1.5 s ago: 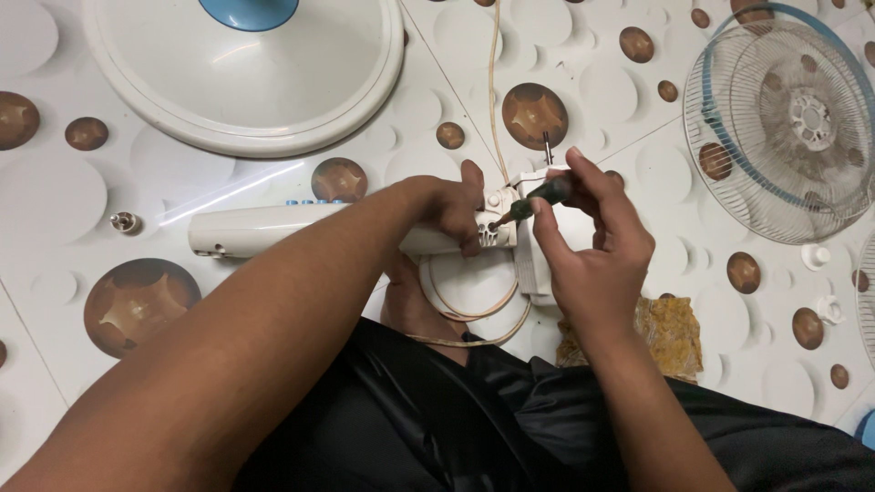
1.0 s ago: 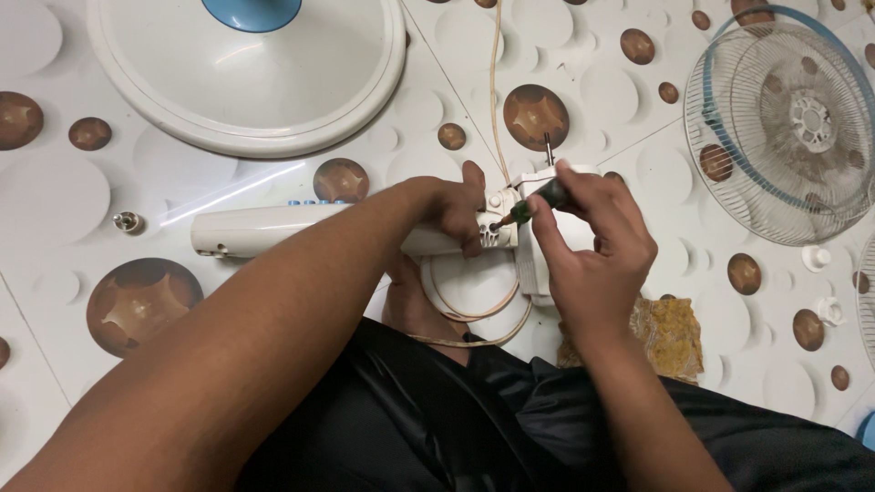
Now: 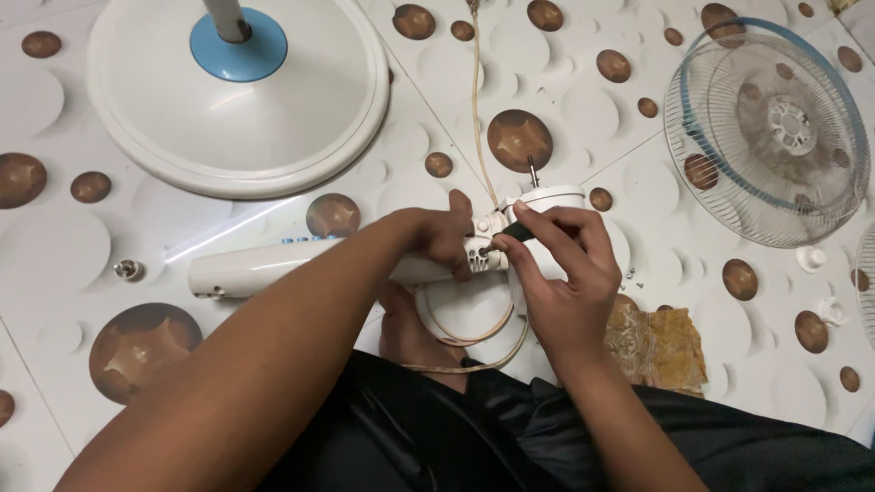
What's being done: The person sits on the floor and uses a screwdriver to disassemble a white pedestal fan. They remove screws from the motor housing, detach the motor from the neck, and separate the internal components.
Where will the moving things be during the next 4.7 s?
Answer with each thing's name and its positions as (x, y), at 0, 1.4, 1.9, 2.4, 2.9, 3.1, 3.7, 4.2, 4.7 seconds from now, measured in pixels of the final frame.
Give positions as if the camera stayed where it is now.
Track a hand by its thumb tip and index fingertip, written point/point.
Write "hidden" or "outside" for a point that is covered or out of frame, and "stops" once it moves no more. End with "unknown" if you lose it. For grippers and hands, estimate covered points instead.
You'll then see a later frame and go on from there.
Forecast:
right hand: (501, 241)/(518, 204) (519, 235)/(533, 187) (520, 234)/(549, 182) (518, 231)/(534, 193) (514, 237)/(528, 205) (509, 231)/(530, 189) (511, 234)/(535, 189) (509, 231)/(530, 199) (506, 234)/(523, 202)

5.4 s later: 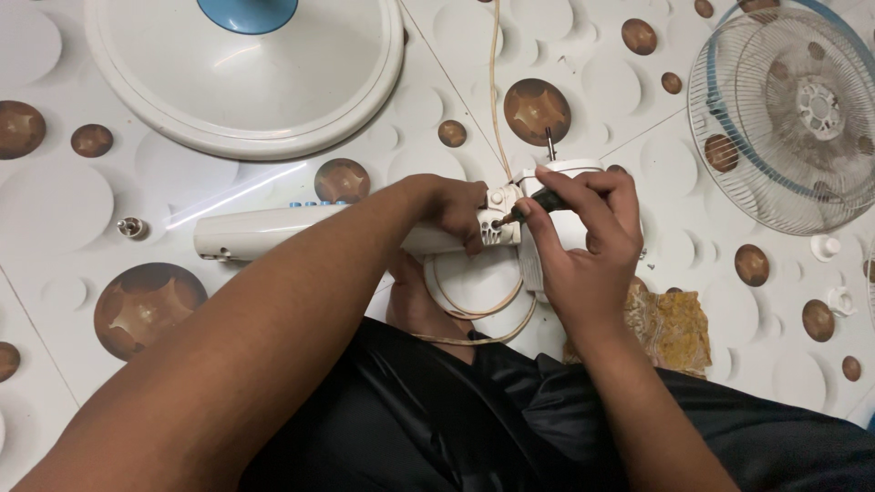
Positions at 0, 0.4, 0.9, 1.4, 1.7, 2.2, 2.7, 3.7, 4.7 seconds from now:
left hand: (475, 257)/(483, 216) (474, 256)/(481, 214) (475, 256)/(481, 222) (477, 255)/(476, 226) (482, 249)/(479, 229) (489, 243)/(489, 239) (486, 249)/(479, 238) (488, 251)/(464, 223) (484, 254)/(457, 226)
right hand: (523, 206)/(541, 170) (533, 206)/(551, 169) (536, 210)/(545, 164) (525, 206)/(543, 166) (525, 206)/(540, 165) (531, 207)/(581, 158) (535, 210)/(554, 171) (541, 211)/(559, 177) (523, 216)/(549, 181)

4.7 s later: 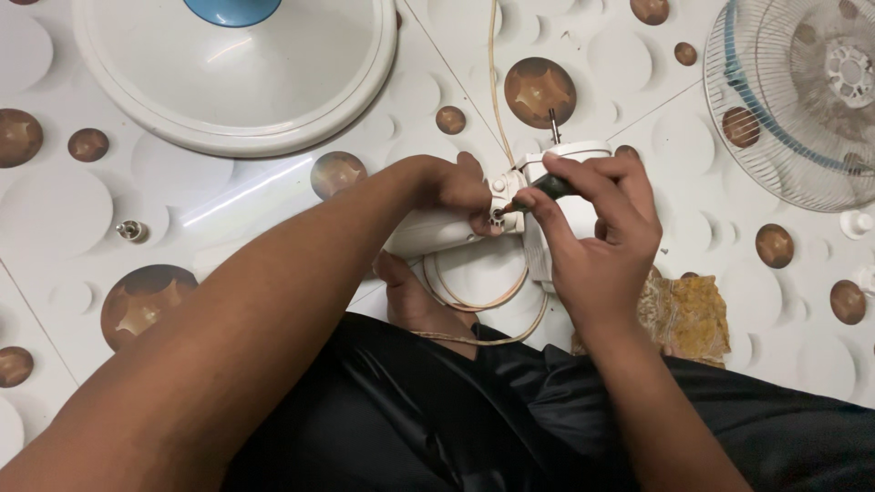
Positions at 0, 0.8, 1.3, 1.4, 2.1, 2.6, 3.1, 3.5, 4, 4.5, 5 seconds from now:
dark green-handled screwdriver: (536, 191) (540, 181) (547, 187) (550, 184) (570, 185) (584, 186) (587, 213) hidden hidden hidden hidden
white fan neck and motor assembly: (424, 230) (426, 229) (422, 230) (422, 229) (425, 230) (420, 223) (402, 224) (394, 227) (379, 215) (391, 218) (397, 229)
left hand: (491, 237)/(464, 209) (499, 231)/(466, 194) (495, 227)/(480, 231) (496, 229)/(484, 232) (500, 225)/(488, 216) (492, 225)/(482, 192) (470, 197)/(473, 184) (479, 192)/(476, 180) (460, 193)/(461, 183) (465, 199)/(469, 192) (459, 208)/(460, 200)
right hand: (522, 194)/(548, 154) (530, 182)/(553, 142) (546, 194)/(563, 155) (550, 194)/(565, 154) (550, 182)/(576, 149) (562, 184)/(587, 151) (560, 198)/(575, 161) (535, 213)/(549, 175) (557, 204)/(570, 167) (543, 207)/(552, 156) (563, 203)/(576, 150)

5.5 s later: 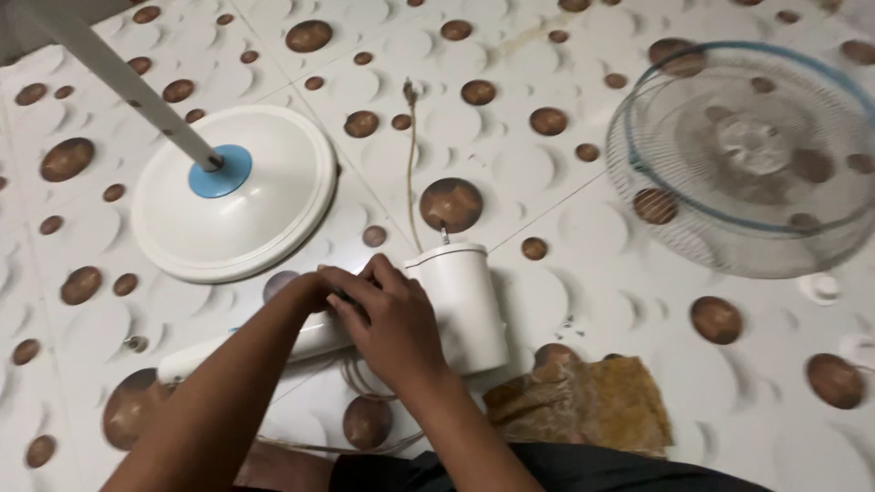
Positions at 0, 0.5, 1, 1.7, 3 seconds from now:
dark green-handled screwdriver: (353, 301) (332, 285) (319, 282) (306, 281) (320, 288)
left hand: (362, 312)/(374, 307) (358, 319)/(371, 314) (359, 324)/(371, 315) (359, 326)/(368, 307) (360, 331)/(366, 311)
right hand: (333, 303)/(322, 270) (326, 288)/(320, 250) (317, 293)/(326, 261) (299, 293)/(309, 258) (324, 291)/(317, 265)

